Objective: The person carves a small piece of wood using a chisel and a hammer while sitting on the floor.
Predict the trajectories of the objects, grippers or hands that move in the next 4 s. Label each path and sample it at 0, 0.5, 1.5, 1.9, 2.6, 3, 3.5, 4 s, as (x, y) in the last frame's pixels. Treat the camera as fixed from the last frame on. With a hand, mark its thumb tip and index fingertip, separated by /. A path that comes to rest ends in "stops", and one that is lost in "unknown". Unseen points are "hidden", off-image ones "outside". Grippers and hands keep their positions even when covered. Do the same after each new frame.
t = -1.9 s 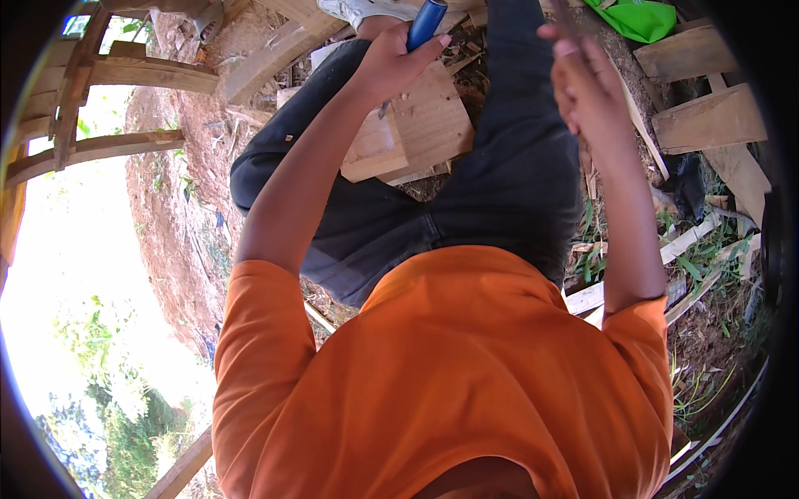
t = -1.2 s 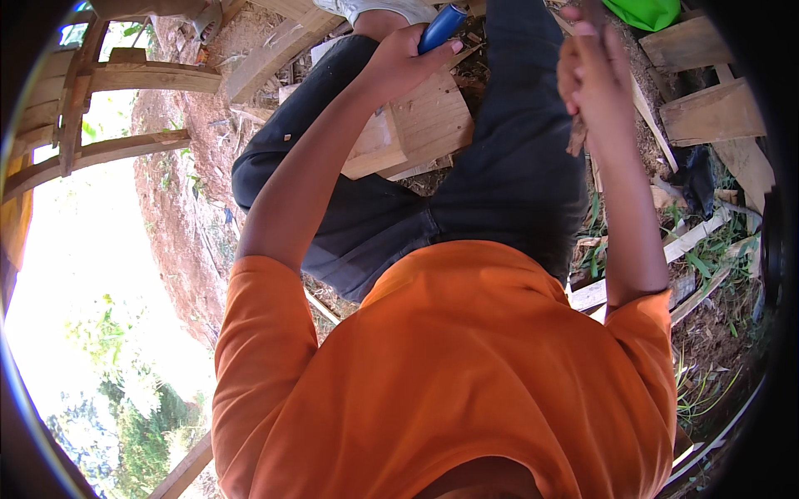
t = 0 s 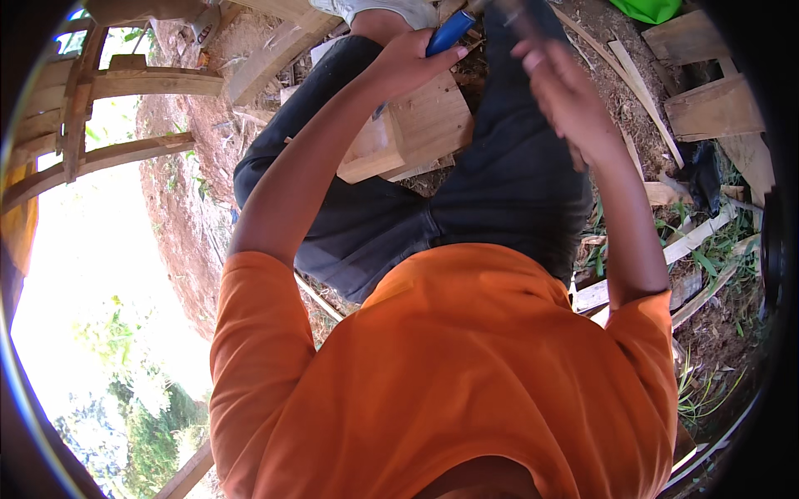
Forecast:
blue-handled chisel: (427, 57) (432, 60) (406, 52) (414, 50) (423, 63) (421, 65) stops
wooden-handled hammer: (537, 50) (583, 53) (608, 37) (598, 26) (529, 63) (580, 59) (536, 61) (520, 68)
left hand: (467, 57)/(440, 64) (468, 66)/(441, 67) (446, 42)/(422, 59) (452, 46)/(427, 62) (464, 61)/(442, 65) (462, 63)/(436, 71) (459, 67)/(436, 73) (459, 69)/(435, 73)
right hand: (543, 46)/(534, 40) (548, 55)/(533, 52) (582, 18)/(556, 5) (573, 20)/(558, 9) (522, 62)/(514, 58) (550, 53)/(536, 50) (531, 61)/(521, 59) (525, 58)/(513, 57)

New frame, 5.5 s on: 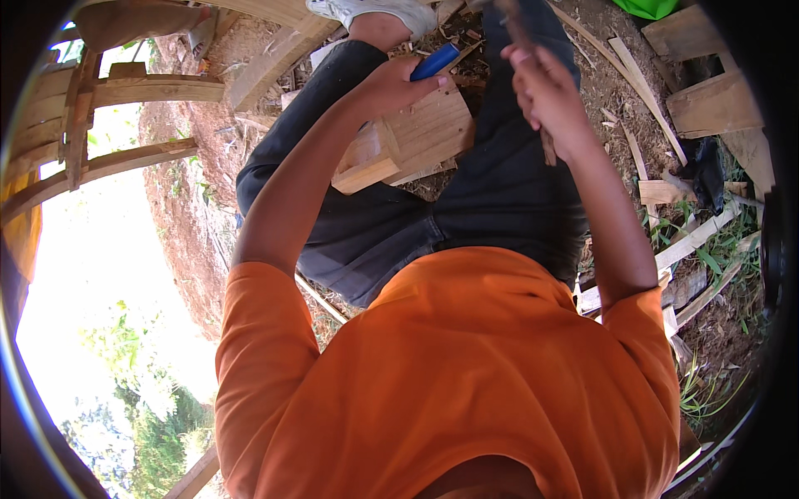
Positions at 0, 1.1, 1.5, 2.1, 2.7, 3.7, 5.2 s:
blue-handled chisel: (413, 80) (357, 56) (267, 133) (294, 154) (357, 99) (393, 91) (454, 93)
wooden-handled hammer: (524, 52) (459, 119) (452, 124) (446, 126) (453, 121) (466, 108) (587, 129)
small square carved wood block: (365, 156) (365, 156) (369, 149) (366, 148) (384, 149) (368, 144) (368, 144)
left hand: (451, 80)/(426, 84) (380, 26)/(376, 41) (240, 107)/(261, 122) (288, 120)/(300, 143) (384, 75)/(385, 89) (433, 75)/(414, 82) (493, 105)/(465, 85)
right hand: (511, 57)/(504, 65) (439, 123)/(450, 128) (422, 140)/(442, 134) (417, 160)/(439, 135) (421, 142)/(441, 121) (451, 106)/(452, 107) (600, 128)/(579, 124)

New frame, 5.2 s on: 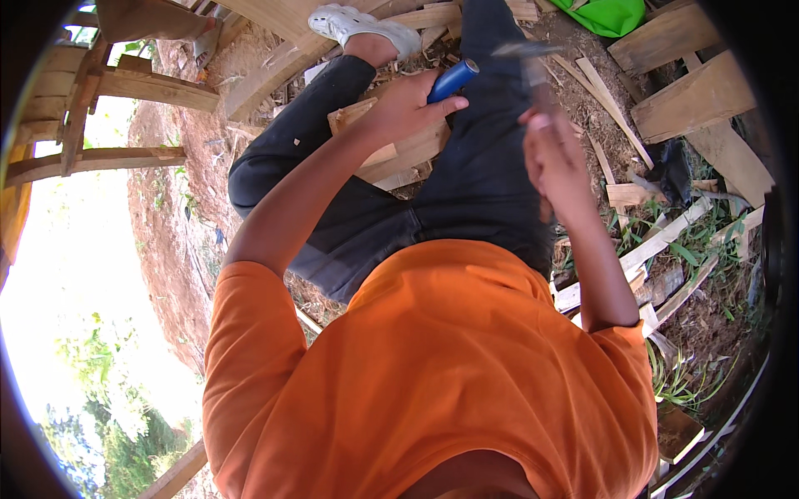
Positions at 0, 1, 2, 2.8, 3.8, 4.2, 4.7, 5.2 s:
blue-handled chisel: (432, 99) (435, 127) (441, 135) (406, 103) (404, 104) (408, 91) (388, 86) (376, 83)
wooden-handled hammer: (543, 115) (550, 130) (544, 105) (457, 30) (457, 34) (452, 28) (420, 21) (399, 24)
left hand: (465, 107)/(441, 93) (468, 140)/(454, 124) (394, 164)/(338, 120) (392, 167)/(341, 120) (389, 164)/(343, 110) (448, 88)/(436, 80) (429, 75)/(426, 67) (416, 70)/(413, 65)
right hand: (553, 111)/(537, 113) (524, 139)/(528, 138) (498, 123)/(523, 105) (409, 55)/(441, 38) (415, 57)/(440, 38) (406, 54)/(435, 36) (371, 50)/(401, 28) (350, 45)/(378, 27)

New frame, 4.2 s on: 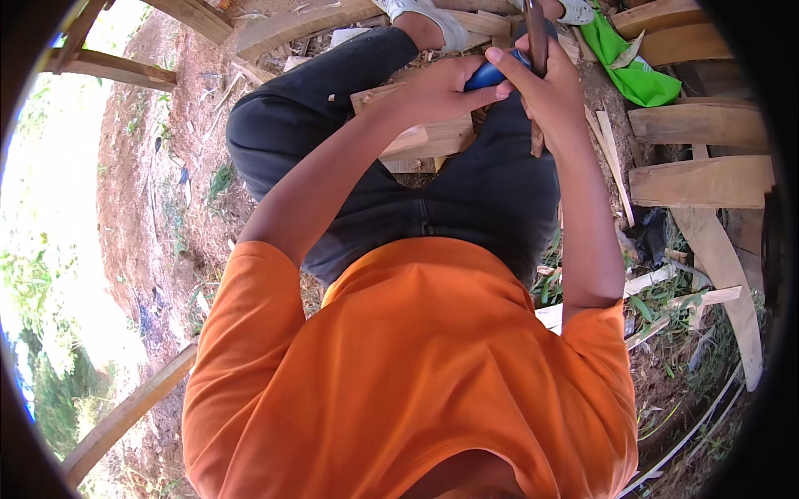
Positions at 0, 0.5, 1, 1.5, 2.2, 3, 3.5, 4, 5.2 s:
blue-handled chisel: (466, 86) (454, 73) (444, 65) (444, 68) (451, 68) (455, 65) (457, 72) (433, 50) (486, 137)
wooden-handled hammer: (538, 50) (520, 32) (502, 25) (551, 32) (619, 73) (616, 101) (626, 121) (599, 106) (607, 147)
left hand: (503, 98)/(491, 85) (496, 80)/(490, 70) (483, 70)/(479, 64) (483, 64)/(476, 62) (489, 63)/(475, 65) (487, 66)/(471, 67) (484, 73)/(471, 74) (463, 38)/(450, 46) (512, 149)/(498, 137)
right hand: (489, 53)/(515, 48) (465, 35)/(494, 28) (448, 20)/(476, 17) (525, 12)/(524, 28) (591, 55)/(573, 63) (612, 69)/(599, 88) (620, 82)/(602, 95) (595, 107)/(577, 115) (606, 149)/(586, 154)

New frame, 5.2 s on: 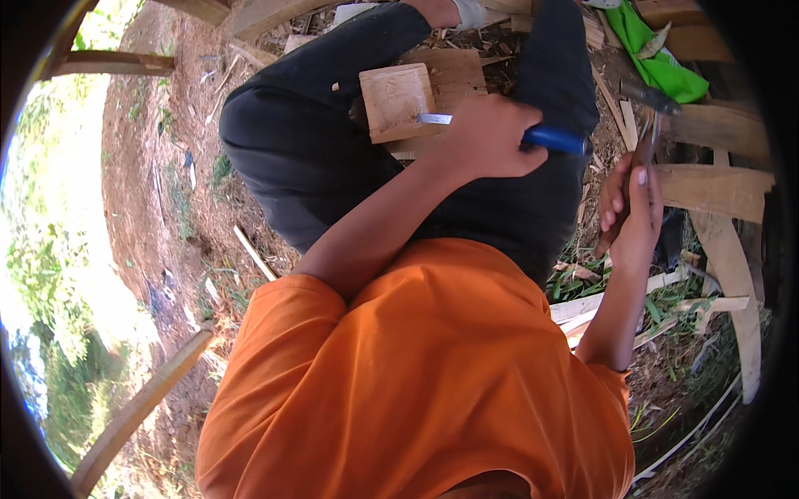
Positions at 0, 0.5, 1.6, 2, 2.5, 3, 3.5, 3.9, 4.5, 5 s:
blue-handled chisel: (506, 131) (502, 124) (501, 146) (486, 144) (490, 134) (478, 126) (469, 143) (472, 132) (468, 141) (471, 138)
wooden-handled hammer: (640, 160) (614, 147) (616, 155) (608, 144) (585, 114) (586, 107) (568, 122) (573, 106) (607, 160) (607, 237)
small square carved wood block: (397, 102) (397, 102) (412, 111) (391, 106) (384, 99) stops
left hand: (535, 146)/(519, 131) (533, 141)/(516, 128) (392, 137)/(405, 72) (360, 127)/(395, 72) (501, 162)/(506, 101) (509, 140)/(498, 114) (492, 154)/(486, 130) (499, 144)/(491, 119) (495, 153)/(488, 133) (491, 152)/(486, 131)
right hand: (640, 162)/(616, 163) (583, 144)/(595, 140) (568, 163)/(592, 155) (554, 156)/(583, 145) (523, 128)/(555, 117) (509, 117)/(553, 103) (486, 153)/(535, 132) (494, 138)/(545, 115) (586, 164)/(582, 153) (567, 229)/(554, 230)

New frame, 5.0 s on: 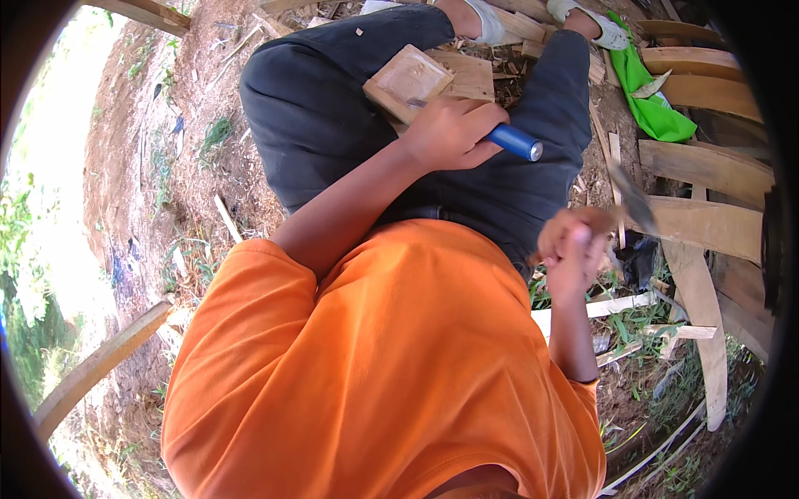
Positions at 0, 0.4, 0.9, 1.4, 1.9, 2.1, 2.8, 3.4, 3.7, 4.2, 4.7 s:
blue-handled chisel: (482, 128) (474, 131) (473, 132) (473, 136) (465, 132) (468, 136) (458, 131) (478, 122) (481, 118) (483, 103) (481, 119)
wooden-handled hammer: (597, 225) (554, 216) (551, 216) (550, 209) (543, 205) (588, 239) (553, 219) (621, 235) (629, 218) (629, 216) (586, 195)
left hand: (497, 143)/(497, 124) (493, 148)/(494, 128) (487, 147)/(493, 131) (485, 145)/(488, 130) (485, 144)/(484, 132) (485, 145)/(485, 134) (487, 144)/(473, 136) (512, 130)/(496, 118) (512, 123)/(499, 112) (510, 111)/(503, 93) (506, 126)/(500, 114)
right hand: (562, 213)/(549, 217) (554, 225)/(542, 233) (547, 219)/(539, 232) (548, 211)/(541, 228) (539, 207)/(534, 221) (553, 217)/(544, 229) (543, 213)/(538, 229) (635, 245)/(592, 241) (648, 230)/(615, 186) (649, 228)/(613, 201) (592, 201)/(562, 205)

